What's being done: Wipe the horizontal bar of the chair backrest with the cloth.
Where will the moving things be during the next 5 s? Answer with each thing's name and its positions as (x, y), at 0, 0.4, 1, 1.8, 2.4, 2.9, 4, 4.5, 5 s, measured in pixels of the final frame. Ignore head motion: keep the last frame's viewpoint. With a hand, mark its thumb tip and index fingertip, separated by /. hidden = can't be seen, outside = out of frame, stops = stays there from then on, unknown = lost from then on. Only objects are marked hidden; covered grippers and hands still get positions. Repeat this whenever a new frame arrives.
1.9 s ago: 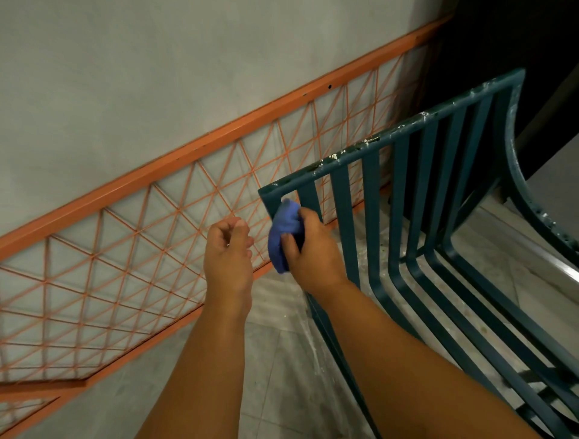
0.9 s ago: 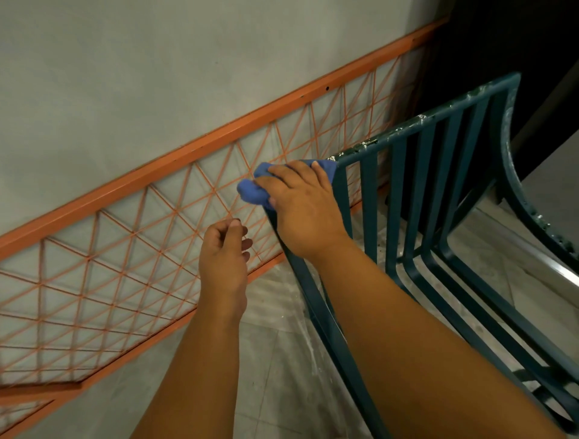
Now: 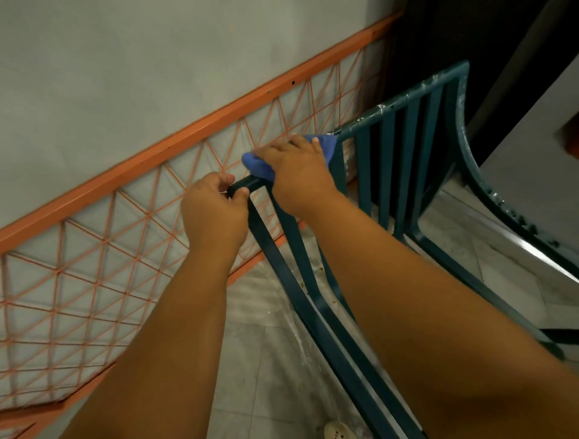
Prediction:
blue cloth: (280, 158) (299, 150) (283, 162) (264, 166) (262, 216) (266, 148) (262, 170) (282, 157) (286, 224)
left hand: (241, 184)/(231, 174) (242, 187)/(235, 177) (240, 189)/(237, 183) (226, 184)/(236, 184) (235, 187)/(235, 180) (237, 188)/(237, 191) (234, 188)/(236, 186) (233, 189)/(237, 184) (250, 170)/(239, 173)
right hand: (282, 171)/(256, 142) (290, 166)/(268, 133) (274, 175)/(251, 154) (258, 200)/(249, 173) (258, 231)/(261, 205) (261, 161)/(263, 127) (271, 177)/(258, 166) (258, 157)/(263, 165) (294, 238)/(270, 227)

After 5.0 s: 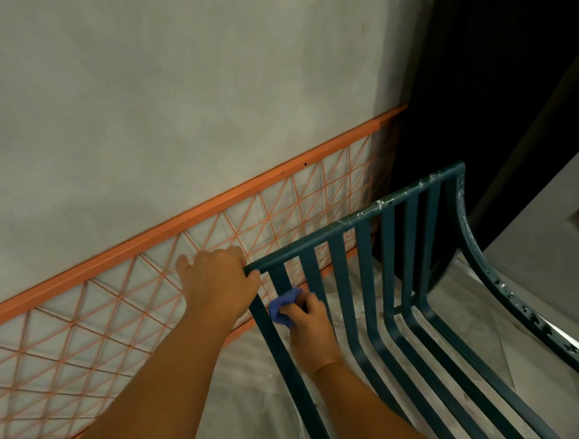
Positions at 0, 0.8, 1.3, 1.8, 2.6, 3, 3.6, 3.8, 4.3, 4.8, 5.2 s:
blue cloth: (285, 306) (316, 250) (311, 263) (343, 259) (321, 225) (326, 227) (356, 208) (361, 209) (369, 212) (362, 223) (375, 211)
left hand: (253, 261)/(243, 261) (300, 228)/(304, 225) (306, 227)/(310, 225) (306, 227)/(305, 208) (304, 226)/(300, 203) (304, 227)/(299, 199) (333, 198)/(334, 178) (330, 196)/(329, 180) (324, 195)/(323, 176) (315, 185)/(309, 166) (317, 182)/(310, 165)
right hand: (291, 321)/(269, 308) (316, 256)/(325, 241) (310, 263)/(327, 246) (346, 262)/(356, 253) (315, 234)/(316, 215) (327, 242)/(324, 224) (335, 231)/(332, 211) (355, 221)/(348, 205) (345, 221)/(331, 220) (329, 215)/(330, 220) (322, 215)/(320, 226)

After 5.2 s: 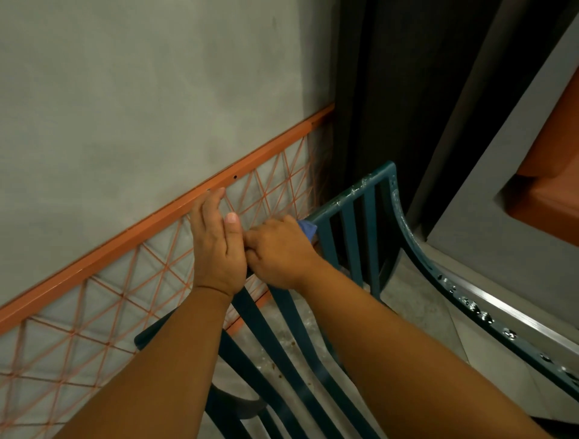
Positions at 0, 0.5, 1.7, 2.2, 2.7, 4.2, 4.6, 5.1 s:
blue cloth: (306, 231) (291, 226) (322, 210) (337, 207) (341, 193) (357, 185) (382, 191) (336, 194)
left hand: (229, 210)/(222, 187) (248, 214)/(239, 192) (274, 235)/(256, 203) (302, 206)/(308, 175) (303, 211)/(314, 177) stops
right hand: (244, 245)/(246, 256) (288, 252)/(271, 235) (304, 226)/(294, 209) (338, 227)/(334, 207) (329, 212)/(323, 189) (339, 195)/(330, 186) (340, 174)/(345, 185) (327, 204)/(322, 195)

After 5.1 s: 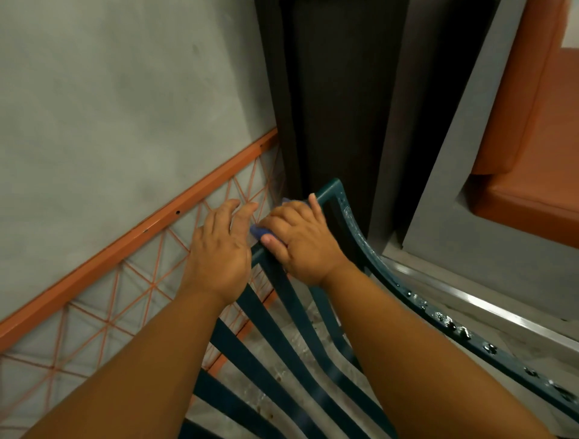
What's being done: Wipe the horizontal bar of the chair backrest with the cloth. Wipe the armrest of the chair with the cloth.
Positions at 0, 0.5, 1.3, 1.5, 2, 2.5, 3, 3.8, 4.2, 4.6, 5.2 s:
blue cloth: (276, 224) (343, 204) (315, 188) (342, 205) (311, 201) (295, 212) (295, 310) (340, 190) (346, 203) (350, 208) (342, 207)
left hand: (240, 244)/(249, 204) (240, 241)/(252, 205) (243, 240)/(251, 206) (243, 242)/(254, 208) (242, 239)/(252, 204) (236, 234)/(243, 200) (242, 233)/(244, 201) (314, 199)/(321, 178) (315, 203)/(322, 182) stops
right hand: (265, 236)/(263, 225) (289, 194)/(295, 199) (324, 174)/(325, 175) (345, 169)/(345, 175) (287, 202)/(285, 206) (272, 222)/(269, 207) (304, 309)/(300, 294) (326, 209)/(343, 173) (330, 226)/(349, 192) (332, 233)/(353, 198) (343, 183)/(336, 191)

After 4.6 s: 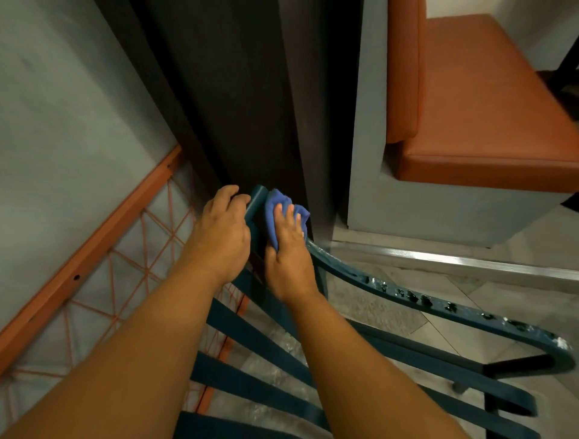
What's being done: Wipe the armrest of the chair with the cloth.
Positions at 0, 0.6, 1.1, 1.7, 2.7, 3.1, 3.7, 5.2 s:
blue cloth: (283, 212) (275, 212) (277, 200) (293, 227) (331, 247) (326, 246) (341, 276) (375, 272)
left hand: (243, 219)/(245, 191) (243, 219)/(245, 190) (241, 220)/(244, 191) (243, 223)/(246, 192) (242, 223)/(246, 192) (242, 224)/(246, 195) (243, 220)/(246, 193) (300, 281)/(321, 239)
right hand: (271, 245)/(283, 200) (269, 187)/(263, 197) (272, 217)/(280, 186) (277, 255)/(288, 217) (322, 260)/(336, 234) (314, 267)/(326, 237) (328, 243)/(330, 258) (355, 286)/(359, 255)

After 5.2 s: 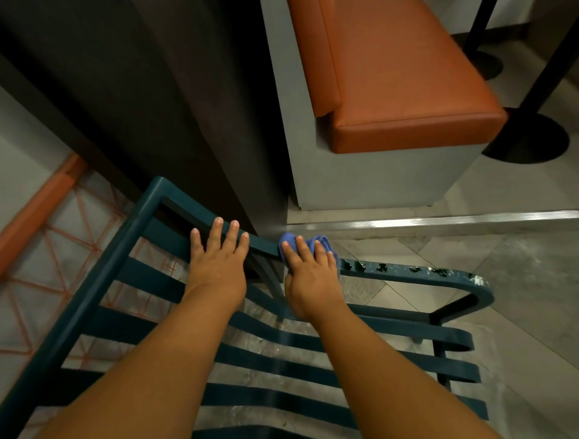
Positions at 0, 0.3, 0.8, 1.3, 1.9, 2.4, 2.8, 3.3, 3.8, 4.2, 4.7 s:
blue cloth: (306, 248) (312, 254) (338, 255) (335, 256) (350, 264) (356, 259) (359, 262) (357, 261) (354, 260) (354, 256) (376, 260)
left hand: (228, 272)/(245, 224) (229, 276)/(247, 224) (224, 280)/(246, 225) (225, 280)/(246, 224) (235, 277)/(248, 226) (235, 279)/(248, 226) (286, 292)/(299, 241) (296, 299)/(309, 248) (294, 299)/(308, 248) stops
right hand: (288, 266)/(288, 234) (298, 279)/(292, 245) (324, 280)/(319, 246) (312, 273)/(318, 241) (293, 251)/(301, 250) (346, 282)/(327, 242) (342, 284)/(329, 243) (340, 285)/(326, 246) (336, 280)/(327, 238) (358, 284)/(335, 249) (371, 281)/(360, 245)

